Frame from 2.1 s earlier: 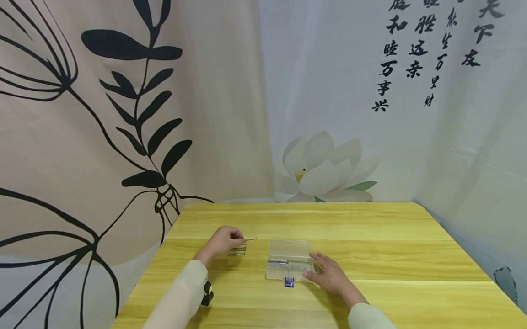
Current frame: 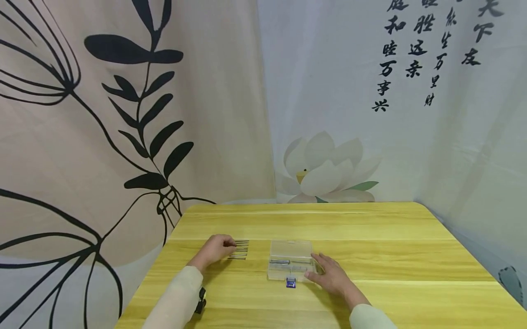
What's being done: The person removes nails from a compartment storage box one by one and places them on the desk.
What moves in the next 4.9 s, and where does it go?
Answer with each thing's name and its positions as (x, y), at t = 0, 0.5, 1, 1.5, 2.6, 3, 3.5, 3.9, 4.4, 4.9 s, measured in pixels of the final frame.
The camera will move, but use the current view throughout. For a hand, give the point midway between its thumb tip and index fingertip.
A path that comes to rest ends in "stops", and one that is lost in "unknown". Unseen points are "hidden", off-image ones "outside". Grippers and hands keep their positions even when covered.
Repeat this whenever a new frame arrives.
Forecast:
thin metal nail: hidden hidden hidden hidden hidden hidden hidden (302, 265) (302, 265) (297, 253)
left hand: (232, 248) (256, 242) (283, 248) (292, 257) (294, 262) (294, 263) (293, 264) (293, 264) (291, 264) (286, 253)

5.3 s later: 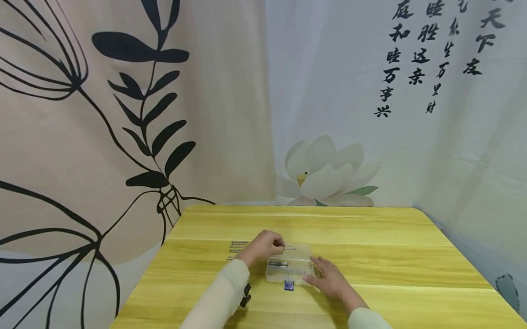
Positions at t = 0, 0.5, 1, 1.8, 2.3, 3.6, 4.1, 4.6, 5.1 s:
thin metal nail: (288, 247) (276, 245) (262, 244) (238, 253) (236, 263) stops
left hand: (279, 250) (267, 245) (253, 243) (229, 253) (228, 260) (228, 252) (237, 247) (254, 248) (273, 250)

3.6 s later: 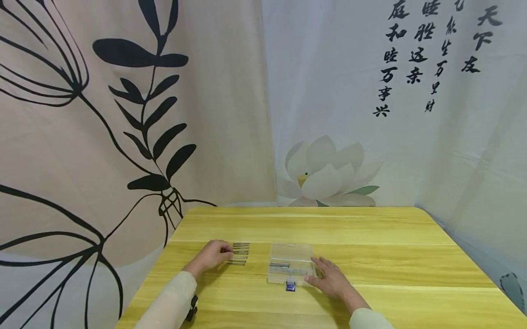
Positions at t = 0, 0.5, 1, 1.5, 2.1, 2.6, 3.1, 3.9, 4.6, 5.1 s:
left hand: (229, 254) (238, 248) (255, 249) (274, 251) (285, 259) (277, 259) (277, 262) stops

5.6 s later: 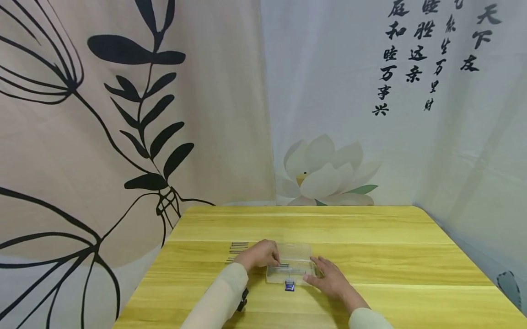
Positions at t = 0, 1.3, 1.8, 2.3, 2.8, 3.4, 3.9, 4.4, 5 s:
thin metal nail: (282, 265) (270, 248) (258, 246) (243, 251) (237, 264) (236, 267) stops
left hand: (274, 265) (263, 248) (250, 246) (236, 251) (228, 261) (229, 264) (227, 262) (227, 259) (250, 250)

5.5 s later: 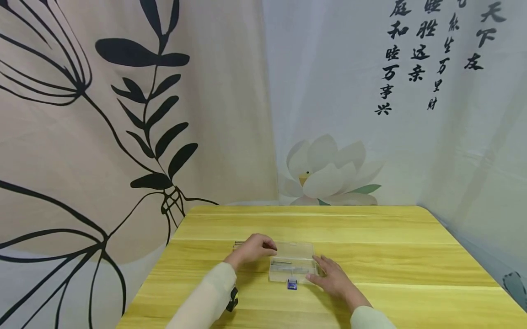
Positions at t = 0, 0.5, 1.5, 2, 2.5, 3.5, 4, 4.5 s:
thin metal nail: hidden hidden hidden hidden (297, 266) (296, 266) (295, 266) (294, 255)
left hand: (272, 252) (285, 258) (286, 262) (288, 264) (290, 264) (285, 264) (285, 264) (285, 255)

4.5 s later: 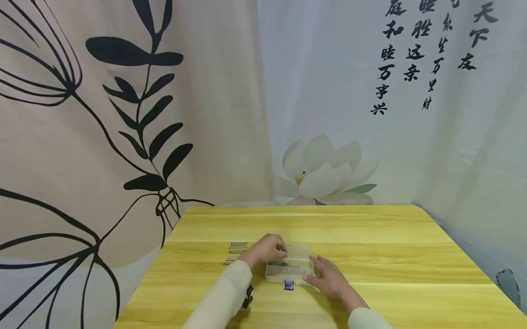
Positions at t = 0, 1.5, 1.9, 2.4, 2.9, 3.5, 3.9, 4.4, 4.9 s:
thin metal nail: (291, 256) (243, 245) (235, 255) (233, 268) (230, 270) stops
left hand: (282, 255) (236, 245) (227, 255) (225, 264) (226, 265) (225, 262) (232, 254) (257, 249) (277, 252)

